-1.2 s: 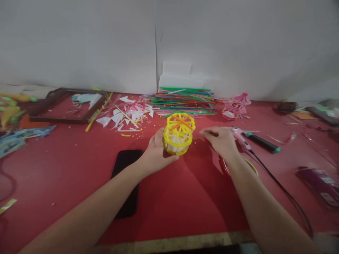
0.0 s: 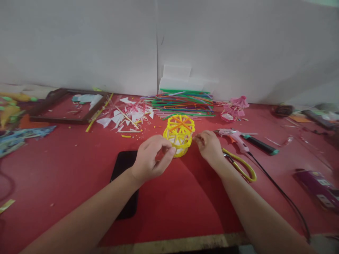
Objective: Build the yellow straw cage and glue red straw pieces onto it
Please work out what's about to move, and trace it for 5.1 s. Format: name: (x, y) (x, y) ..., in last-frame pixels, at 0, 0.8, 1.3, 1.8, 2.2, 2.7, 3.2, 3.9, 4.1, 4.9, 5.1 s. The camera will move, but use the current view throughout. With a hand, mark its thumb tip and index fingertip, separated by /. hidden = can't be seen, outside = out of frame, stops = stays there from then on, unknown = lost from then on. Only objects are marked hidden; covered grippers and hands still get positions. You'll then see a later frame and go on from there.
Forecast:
yellow straw cage: (178, 136) (178, 136) (178, 136) (179, 135) (178, 133) (176, 125) (176, 129) (169, 133) (166, 135) (170, 135) (171, 137)
left hand: (173, 150)/(172, 152) (182, 153)/(180, 158) (135, 122)/(130, 129) (154, 129)/(145, 111) (178, 154)/(177, 136) (168, 138)/(176, 139) (177, 148)/(173, 136) (170, 138)/(161, 122) (172, 140)/(163, 124) (165, 137)/(164, 135) (161, 133)/(165, 137)
right hand: (196, 136)/(194, 139) (187, 153)/(175, 142) (216, 128)/(215, 122) (178, 150)/(186, 130) (186, 143)/(185, 134) (189, 141)/(183, 146) (186, 142)/(183, 146) (182, 144)/(180, 146) (179, 147)/(177, 149) (183, 145)/(178, 141) (181, 148)/(177, 145)

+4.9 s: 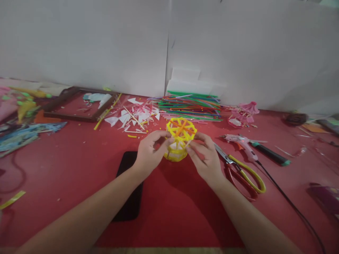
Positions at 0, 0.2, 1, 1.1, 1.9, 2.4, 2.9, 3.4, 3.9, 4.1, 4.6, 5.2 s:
left hand: (171, 140)/(171, 138) (168, 136)/(172, 139) (175, 142)/(174, 142) (174, 141)/(173, 142) (174, 141)/(173, 142) (172, 142)/(171, 143) (170, 141)/(172, 143) (171, 143)/(171, 143) (171, 142)/(171, 144) (174, 145)/(171, 145) (174, 143)/(170, 143) (182, 152)/(175, 127)
right hand: (189, 149)/(185, 144) (187, 152)/(183, 149) (184, 155)/(182, 154) (184, 155)/(182, 154) (184, 154)/(182, 154) (185, 154)/(182, 154) (184, 154)/(182, 154) (184, 154)/(182, 155) (184, 154)/(181, 155) (184, 154)/(181, 155) (184, 155)/(182, 155) (191, 153)/(187, 153)

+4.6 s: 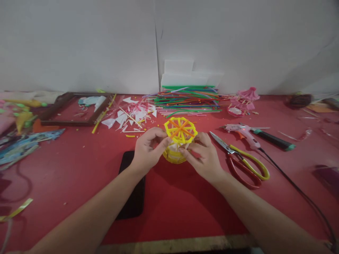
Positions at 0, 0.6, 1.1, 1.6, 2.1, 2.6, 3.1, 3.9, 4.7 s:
yellow straw cage: (179, 140) (176, 139) (176, 141) (176, 142) (176, 143) (176, 144) (191, 141) (175, 128) (175, 131)
left hand: (170, 139)/(167, 140) (180, 148)/(170, 122) (184, 156)/(175, 126) (184, 158)/(179, 134) (184, 159)/(178, 133) (183, 159)/(177, 133) (185, 164)/(176, 128) (181, 146)/(168, 123) (176, 142)/(167, 120)
right hand: (183, 149)/(180, 150) (189, 147)/(185, 148) (188, 146)/(185, 139) (186, 149)/(184, 141) (186, 148)/(185, 143) (186, 149)/(185, 143) (202, 133)/(196, 131) (186, 145)/(189, 127) (182, 147)/(187, 134)

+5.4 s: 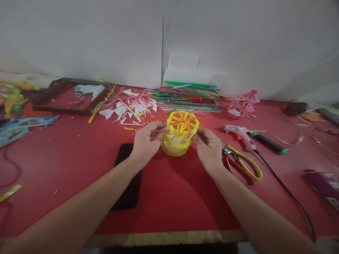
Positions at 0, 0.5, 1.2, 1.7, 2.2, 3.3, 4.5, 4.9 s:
yellow straw cage: (180, 133) (180, 132) (179, 133) (179, 131) (184, 133) (182, 132) (177, 119) (173, 125)
left hand: (169, 129)/(167, 127) (166, 129)/(167, 128) (166, 129)/(166, 127) (168, 145)/(177, 125) (175, 139)/(170, 123) (179, 145)/(171, 128) (180, 146)/(164, 116) (177, 145)/(164, 124)

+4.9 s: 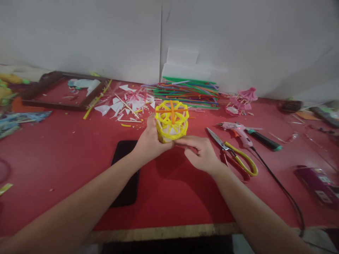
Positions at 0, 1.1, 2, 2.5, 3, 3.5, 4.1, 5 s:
yellow straw cage: (172, 122) (178, 127) (174, 134) (173, 132) (171, 127) (179, 123) (171, 128) (173, 129)
left hand: (176, 142)/(163, 121) (177, 149)/(169, 112) (183, 159)/(171, 108) (183, 155)/(170, 111) (182, 152)/(165, 105) (171, 134)/(163, 112) (178, 140)/(169, 118) (162, 120)/(161, 117)
right hand: (188, 148)/(175, 145) (183, 141)/(186, 123) (181, 144)/(184, 131) (178, 146)/(181, 135) (177, 147)/(180, 135) (184, 134)/(186, 130) (181, 142)/(179, 136) (188, 134)/(187, 139)

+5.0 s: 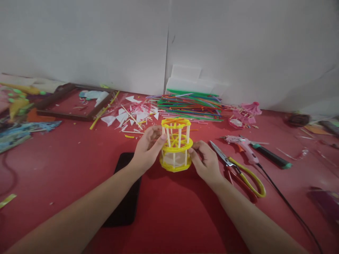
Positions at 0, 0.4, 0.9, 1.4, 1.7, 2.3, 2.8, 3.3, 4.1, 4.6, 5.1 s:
yellow straw cage: (176, 145) (179, 142) (179, 138) (173, 138) (173, 138) (168, 135) (146, 124) (142, 124) stops
scissors with yellow and red handles: (236, 168) (236, 168) (236, 168) (236, 168) (236, 168) (232, 167) (222, 165) (215, 167) stops
left hand: (165, 135)/(164, 131) (169, 148)/(167, 130) (172, 144)/(166, 127) (177, 157)/(166, 131) (178, 159)/(160, 121) (174, 150)/(155, 125) (157, 137)/(132, 120) (189, 152)/(190, 132) (183, 122)/(183, 122) (180, 123)/(181, 122) (181, 125)/(182, 123)
right hand: (191, 149)/(190, 154) (192, 149)/(189, 146) (191, 145)/(188, 142) (193, 145)/(190, 144) (202, 144)/(198, 141) (239, 184)/(232, 173) (238, 182)/(227, 169) (197, 115)/(195, 117) (189, 106)/(189, 105) (194, 79)/(196, 78) (196, 75)/(198, 74)

